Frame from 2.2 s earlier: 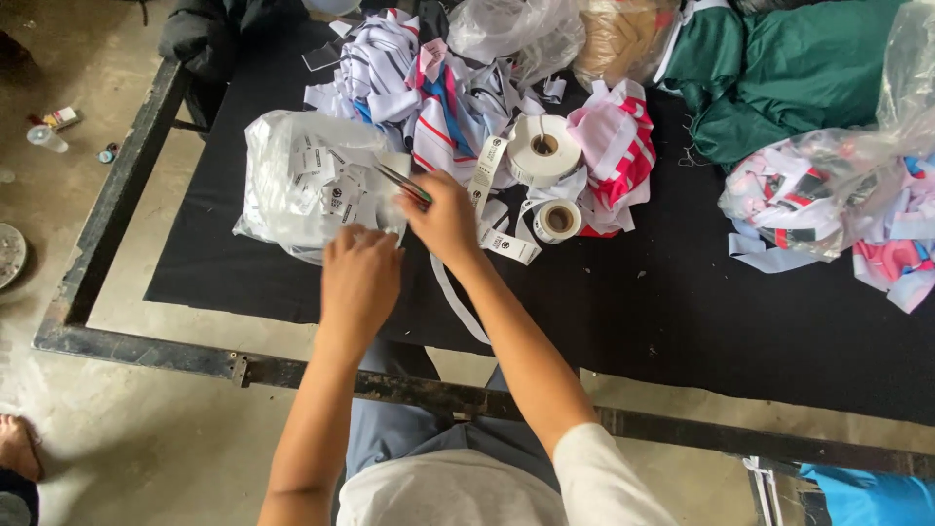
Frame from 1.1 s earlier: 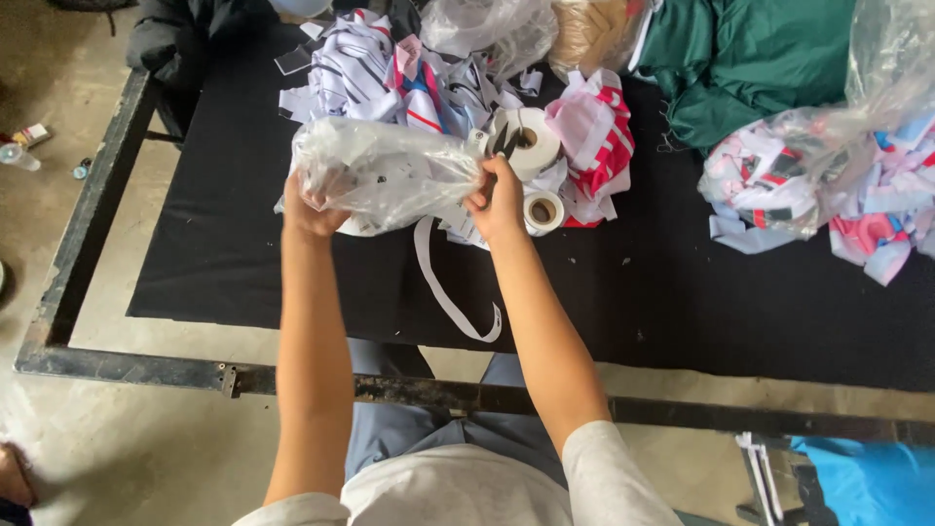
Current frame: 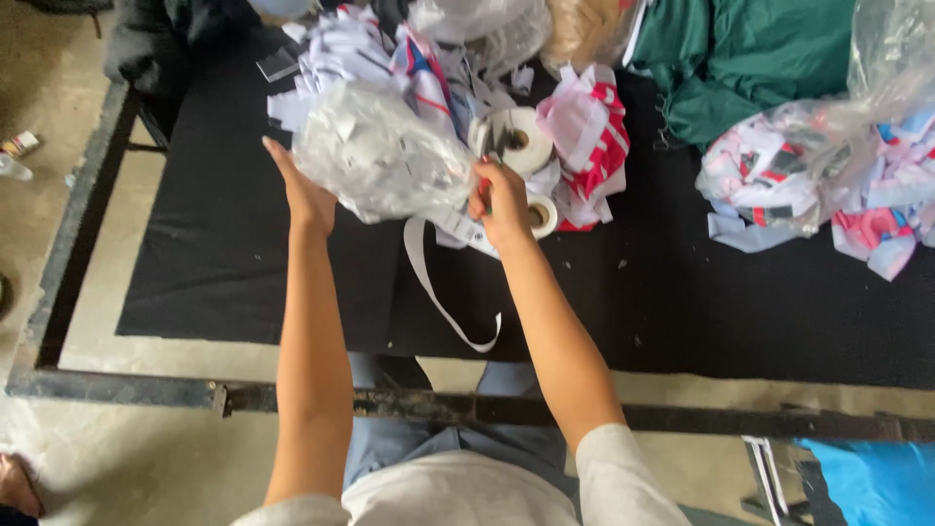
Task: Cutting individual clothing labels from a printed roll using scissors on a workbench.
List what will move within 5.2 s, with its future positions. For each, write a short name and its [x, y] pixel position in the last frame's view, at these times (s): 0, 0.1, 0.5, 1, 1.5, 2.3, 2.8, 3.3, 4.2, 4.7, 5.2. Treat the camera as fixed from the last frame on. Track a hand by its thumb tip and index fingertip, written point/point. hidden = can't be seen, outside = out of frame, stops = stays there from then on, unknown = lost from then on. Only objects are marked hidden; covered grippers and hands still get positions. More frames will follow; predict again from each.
clear plastic bag of cut labels: [380, 153] [380, 157] [359, 155] [360, 162] [359, 160] [327, 95] stops
thread snip scissors: [485, 164] [491, 158] [475, 182] [463, 83] hidden hidden hidden hidden hidden [485, 156] hidden
large white label roll: [517, 142] [517, 142] [517, 142] [517, 142] [517, 142] [532, 54] [550, 93] hidden hidden hidden hidden
white fabric bunch with red stripes and blue patches: [428, 85] [428, 85] [428, 85] [428, 85] [407, 51] outside outside [558, 67] [576, 114] [573, 112] [564, 104]
left hand: [261, 143]/[298, 135] [281, 154]/[283, 141] [242, 175]/[238, 153] [370, 238]/[371, 241] [367, 239]/[368, 242] [437, 150]/[436, 111] [420, 146]/[425, 135] [419, 146]/[419, 119] [414, 150]/[418, 109] [411, 161]/[414, 115] [401, 157]/[399, 123]
right hand: [476, 162]/[481, 174] [477, 168]/[480, 176] [472, 169]/[459, 163] [451, 141]/[459, 84] [442, 146]/[452, 128] [511, 27]/outside [576, 18]/outside [583, 107]/[611, 72] [482, 156]/[495, 125] [489, 171]/[497, 130] [473, 137]/[497, 113]

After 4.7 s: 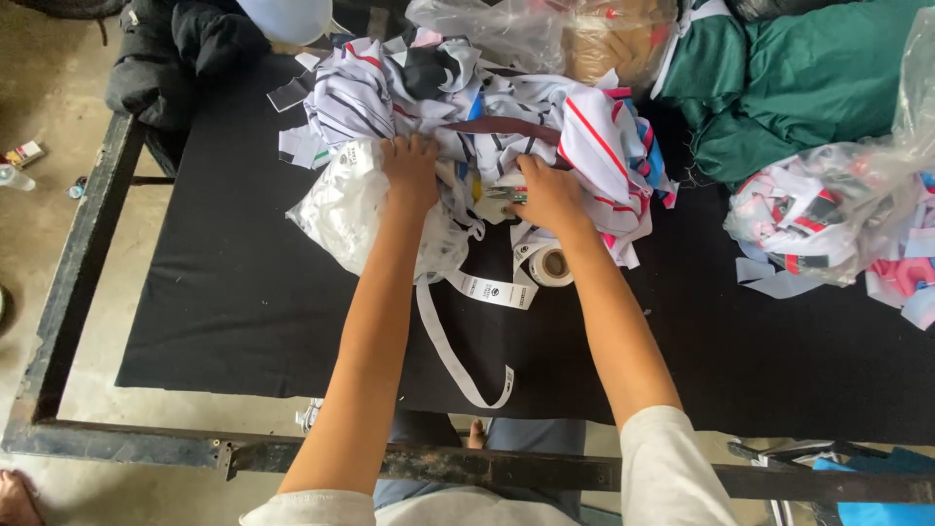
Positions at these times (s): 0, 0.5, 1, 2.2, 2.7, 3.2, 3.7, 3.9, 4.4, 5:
clear plastic bag of cut labels: [365, 212] [365, 212] [365, 212] [365, 212] [373, 247] [452, 269] [447, 179] [459, 188] [472, 198] [473, 199]
thread snip scissors: [507, 193] hidden hidden hidden hidden [548, 254] [560, 257] [564, 258] [573, 260] [574, 278]
small printed label roll with loose strip: [552, 264] [552, 264] [552, 264] [552, 264] [552, 264] [552, 264] [552, 264] [552, 264] [561, 263] [586, 284]
large white label roll: hidden hidden [588, 74] [542, 141] stops
white fabric with dark stripes: [355, 99] [355, 99] [355, 99] [354, 107] [356, 136] stops
left hand: [428, 193]/[432, 145] [418, 192]/[417, 155] [431, 144]/[438, 99] [435, 145]/[425, 133] [323, 248]/[317, 241] [439, 280]/[404, 255] [447, 188]/[425, 154] [418, 200]/[403, 161] [444, 309]/[424, 300] [439, 265]/[447, 211]
right hand: [511, 209]/[521, 166] [496, 176]/[524, 154] [607, 46]/[622, 32] [587, 180]/[568, 156] [429, 251]/[432, 253] [510, 265]/[515, 270] [491, 200]/[498, 209] [513, 202]/[513, 209] [555, 261]/[571, 267] [502, 235]/[528, 194]

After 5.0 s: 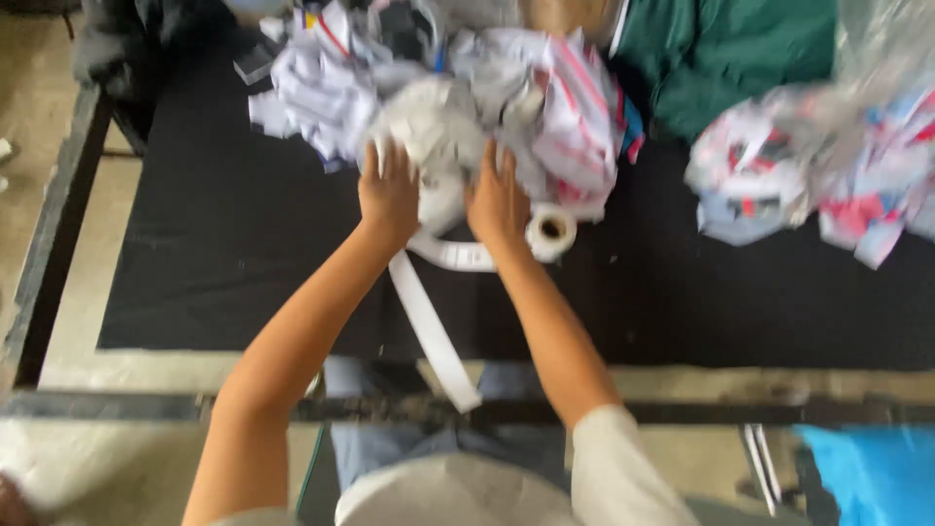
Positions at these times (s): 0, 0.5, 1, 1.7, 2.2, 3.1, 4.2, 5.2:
clear plastic bag of cut labels: [435, 146] [445, 180] stops
thread snip scissors: [540, 226] [538, 238] [518, 272] [507, 272] [505, 273] [504, 269] [573, 177] [545, 234]
white fabric bunch with red stripes and blue patches: [584, 120] [584, 120] [584, 120] [584, 120] [584, 120] [584, 120] [587, 129] [605, 199]
white fabric with dark stripes: [318, 95] [318, 103] [327, 208] stops
dark grey and white fabric piece: [405, 32] [405, 32] [405, 32] [367, 54] [349, 83] [356, 130] [343, 157] [316, 138]
left hand: [410, 221]/[415, 169] [338, 148]/[334, 131] [342, 110]/[341, 85] [353, 93]/[344, 98] [360, 109]/[332, 88] [392, 48]/[385, 43] [353, 133]/[318, 111] [416, 279]/[373, 259]
right hand: [469, 186]/[490, 145] [532, 225]/[539, 213] [520, 276]/[523, 259] [515, 280]/[520, 259] [515, 277]/[518, 261] [511, 275]/[517, 256] [565, 182]/[571, 186] [532, 239]/[569, 208]

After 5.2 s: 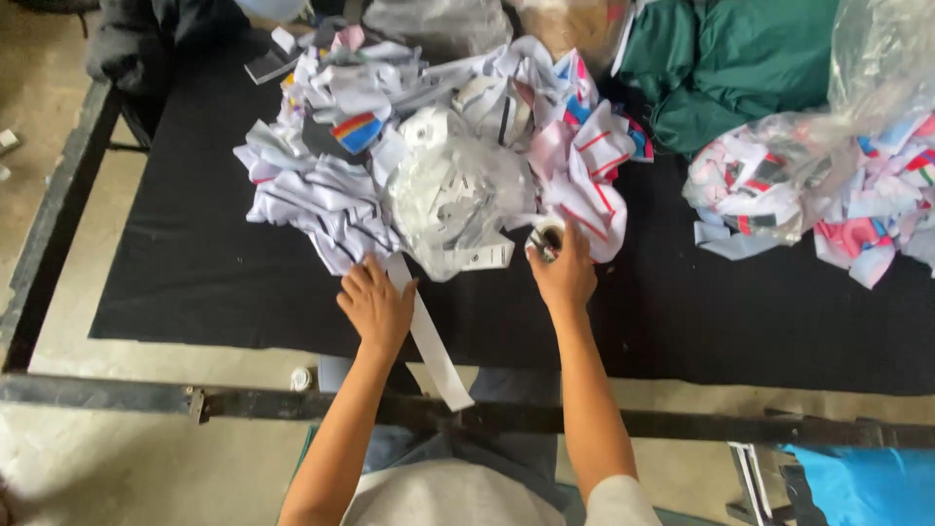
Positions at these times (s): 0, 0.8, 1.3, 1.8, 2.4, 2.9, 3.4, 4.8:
thread snip scissors: [544, 245] [615, 252] [570, 272] [518, 296] [601, 271] [599, 279] [576, 277] [483, 310]
small printed label roll with loose strip: [549, 238] [623, 246] [597, 133] [596, 152] stops
left hand: [414, 284]/[373, 262] [329, 319]/[333, 299] [444, 295]/[442, 263] [492, 306]/[498, 272] [432, 280]/[425, 258] [406, 270]/[380, 241] [441, 283]/[431, 271] [471, 300]/[465, 290]
right hand: [531, 250]/[568, 220] [600, 260]/[652, 239] [575, 176]/[615, 149] [498, 299]/[500, 318] [575, 264]/[573, 261] [584, 261]/[583, 260] [559, 261]/[573, 249] [472, 310]/[471, 279]

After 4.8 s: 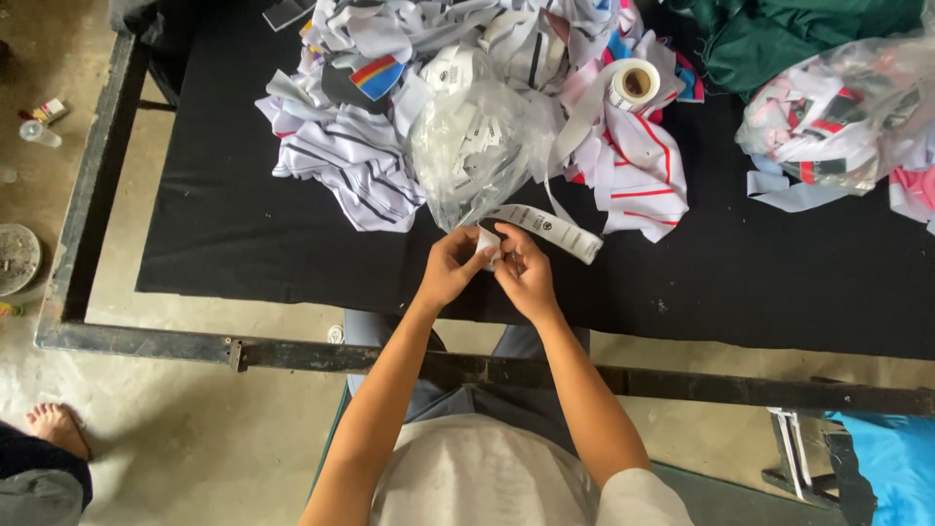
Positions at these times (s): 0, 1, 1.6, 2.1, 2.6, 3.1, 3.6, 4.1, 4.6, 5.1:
thread snip scissors: [510, 262] [501, 273] [505, 277] [498, 282] [534, 269] [542, 252] [553, 256] [580, 246] [548, 260] [552, 257]
left hand: [497, 250]/[491, 240] [448, 221]/[450, 219] [482, 242]/[478, 233] [454, 223]/[450, 219] [455, 242]/[464, 229] [498, 255]/[496, 260] [450, 223]/[459, 236] [445, 221]/[449, 217] [527, 291]/[514, 261] [397, 220]/[396, 221]
right hand: [499, 262]/[498, 229] [498, 281]/[487, 239] [498, 277]/[494, 277] [492, 278]/[499, 290] [501, 284]/[512, 291] [520, 252]/[506, 223] [530, 250]/[532, 248] [552, 246]/[551, 244] [524, 258]/[521, 253] [527, 249]/[531, 247]

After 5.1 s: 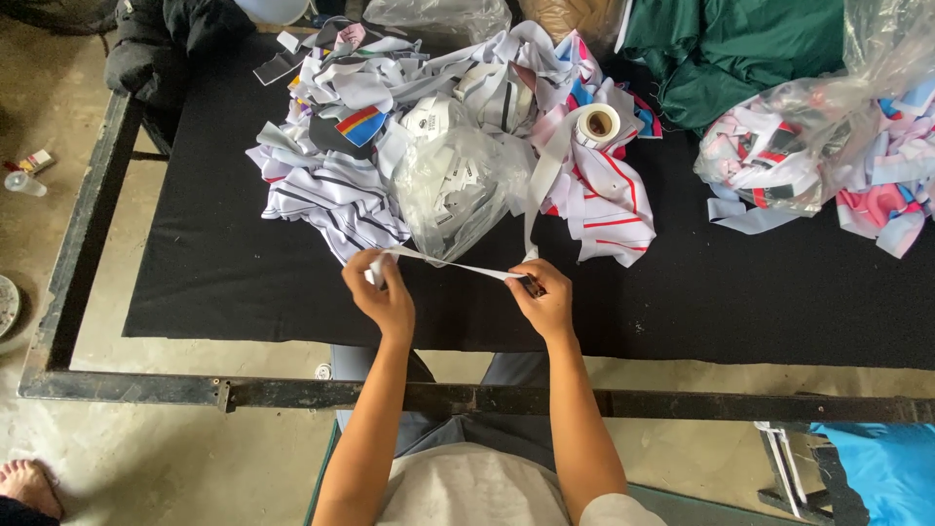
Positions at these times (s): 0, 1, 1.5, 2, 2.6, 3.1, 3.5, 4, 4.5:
thread snip scissors: [532, 285] [503, 301] [523, 288] [532, 287] [529, 291] [566, 276] [562, 273] [572, 269] [584, 286]
left hand: [383, 256]/[382, 257] [484, 295]/[491, 260] [469, 284]/[468, 289] [484, 304]/[464, 296] [504, 221]/[500, 221] [507, 220]/[518, 222] [511, 275]/[520, 277] [498, 298]/[500, 254] [385, 261]/[384, 207]
right hand: [508, 278]/[511, 276] [496, 291]/[485, 293] [517, 274]/[516, 284] [530, 276]/[524, 273] [519, 271]/[514, 273] [552, 263]/[540, 261] [545, 261]/[527, 254] [534, 260]/[547, 254] [585, 251]/[593, 262]

